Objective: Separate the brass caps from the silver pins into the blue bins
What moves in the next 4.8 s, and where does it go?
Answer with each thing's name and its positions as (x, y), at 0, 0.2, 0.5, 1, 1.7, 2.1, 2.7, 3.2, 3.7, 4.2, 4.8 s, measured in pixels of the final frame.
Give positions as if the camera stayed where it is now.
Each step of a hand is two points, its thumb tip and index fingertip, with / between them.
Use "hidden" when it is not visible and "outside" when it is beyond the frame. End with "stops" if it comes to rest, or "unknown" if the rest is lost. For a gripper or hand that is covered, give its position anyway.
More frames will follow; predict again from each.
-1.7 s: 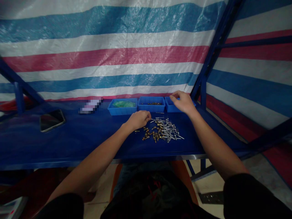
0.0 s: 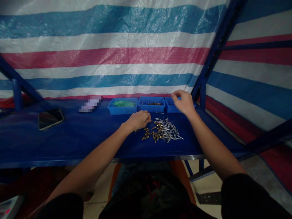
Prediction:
silver pin: (153, 121) (151, 115) (150, 111) (186, 87) hidden hidden hidden hidden hidden hidden hidden
silver pin: hidden hidden hidden hidden hidden (150, 113) (163, 98) hidden hidden hidden hidden
left hand: (149, 120)/(149, 121) (146, 115)/(146, 117) (146, 110)/(146, 115) (152, 118)/(154, 116) (152, 121)/(152, 120) (145, 114)/(146, 117) (145, 123)/(147, 120) (147, 120)/(147, 120) (150, 111)/(148, 117) (149, 107)/(148, 116) (141, 127)/(142, 125)
right hand: (172, 96)/(171, 97) (155, 109)/(154, 109) (154, 112)/(154, 112) (179, 93)/(178, 96) (162, 103)/(163, 103) (154, 112)/(154, 110) (169, 97)/(169, 101) (171, 98)/(171, 99) (150, 114)/(150, 112) (151, 110)/(151, 110) (155, 104)/(156, 99)

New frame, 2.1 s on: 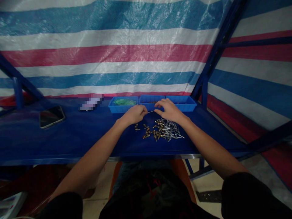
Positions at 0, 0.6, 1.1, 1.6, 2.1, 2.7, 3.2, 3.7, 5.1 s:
silver pin: (151, 111) (164, 97) hidden hidden hidden hidden hidden hidden hidden
brass cap: hidden hidden hidden hidden hidden hidden (145, 110) (160, 96) hidden
left hand: (145, 113)/(147, 116) (145, 121)/(147, 119) (148, 119)/(148, 119) (150, 110)/(148, 115) (149, 105)/(149, 114) (142, 125)/(142, 124) (144, 111)/(144, 106) (140, 113)/(141, 113) (143, 106)/(142, 113)
right hand: (154, 111)/(155, 109) (170, 96)/(170, 100) (172, 97)/(172, 98) (150, 113)/(150, 111) (151, 108)/(152, 109) (156, 103)/(157, 97) (146, 114)/(143, 111) (160, 97)/(158, 96) (148, 109)/(149, 113)

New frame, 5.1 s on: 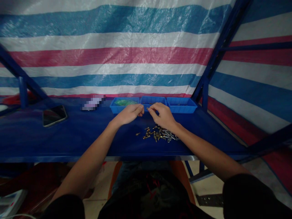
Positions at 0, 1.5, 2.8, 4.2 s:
brass cap: (138, 134) (138, 134) (138, 134) (147, 112)
left hand: (144, 107)/(143, 114) (146, 112)/(146, 112) (140, 123)/(140, 124) (146, 112)/(144, 116)
right hand: (149, 110)/(150, 113) (148, 112)/(149, 114) (163, 99)/(165, 97) (147, 114)/(149, 118)

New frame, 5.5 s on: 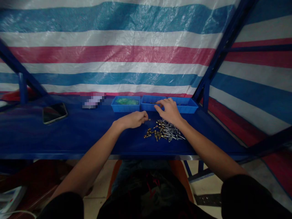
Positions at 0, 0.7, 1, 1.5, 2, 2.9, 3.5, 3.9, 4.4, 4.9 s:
pile of brass caps and silver pins: (165, 131) (165, 131) (165, 131) (165, 131) (165, 131) (172, 131) (173, 124) (163, 123) (158, 121) (159, 123)
brass cap: (149, 120) (147, 113) (148, 112) (147, 112) (148, 111) hidden hidden hidden hidden hidden
left hand: (145, 119)/(146, 121) (147, 113)/(147, 117) (147, 112)/(147, 114) (146, 113)/(146, 115) (147, 109)/(144, 116) (169, 148)/(174, 127) (171, 133)/(172, 119) (163, 136)/(164, 117) (160, 131)/(160, 117) (159, 121)/(160, 116)
right hand: (154, 106)/(155, 105) (148, 115)/(148, 115) (148, 113)/(149, 112) (147, 114)/(148, 113) (148, 113)/(149, 111) (162, 98)/(163, 95) (166, 98)/(166, 99) (169, 137)/(169, 115) (159, 130)/(155, 117) (163, 121)/(162, 108)

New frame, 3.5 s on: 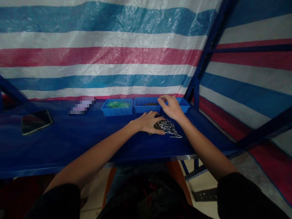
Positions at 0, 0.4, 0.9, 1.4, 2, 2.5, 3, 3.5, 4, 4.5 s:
pile of brass caps and silver pins: (166, 127) (155, 126) (150, 124) (152, 127) stops
brass cap: hidden hidden hidden hidden hidden hidden (139, 118) (146, 118) stops
left hand: (165, 135)/(166, 120) (158, 138)/(158, 118) (155, 133)/(154, 119) (153, 123)/(154, 118) (148, 117)/(150, 116) (137, 131)/(138, 127) (138, 121)/(138, 121) (145, 120)/(145, 119) stops
right hand: (159, 100)/(159, 100) (164, 139)/(163, 116) (154, 132)/(149, 119) (157, 123)/(156, 110) (159, 116)/(159, 111) (148, 117)/(148, 114) (146, 114)/(145, 116) (148, 119)/(147, 120) (148, 117)/(148, 120) (148, 116)/(148, 121)

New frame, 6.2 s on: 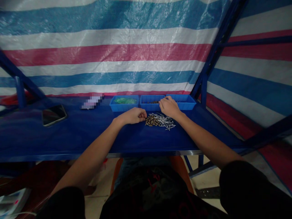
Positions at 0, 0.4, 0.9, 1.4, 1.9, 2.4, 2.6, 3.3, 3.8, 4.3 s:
brass cap: (146, 118) (146, 114) (146, 109) (149, 110) (149, 109) (150, 107) (150, 108) (149, 107) (148, 104) (148, 104)
left hand: (144, 120)/(146, 119) (145, 116)/(147, 115) (146, 109)/(144, 108) (148, 112)/(147, 110) (149, 110)/(148, 109) (149, 108)/(149, 111) (148, 107)/(148, 112) (148, 106)/(147, 112) (147, 104)/(147, 107) (148, 105)/(148, 108)
right hand: (159, 102)/(160, 105) (159, 103)/(159, 105) (151, 106)/(151, 110) (151, 106)/(151, 109) (151, 107)/(151, 109) (151, 104)/(151, 109) (151, 105)/(151, 109) (151, 105)/(150, 108) (150, 106)/(149, 110) (150, 106)/(148, 105)

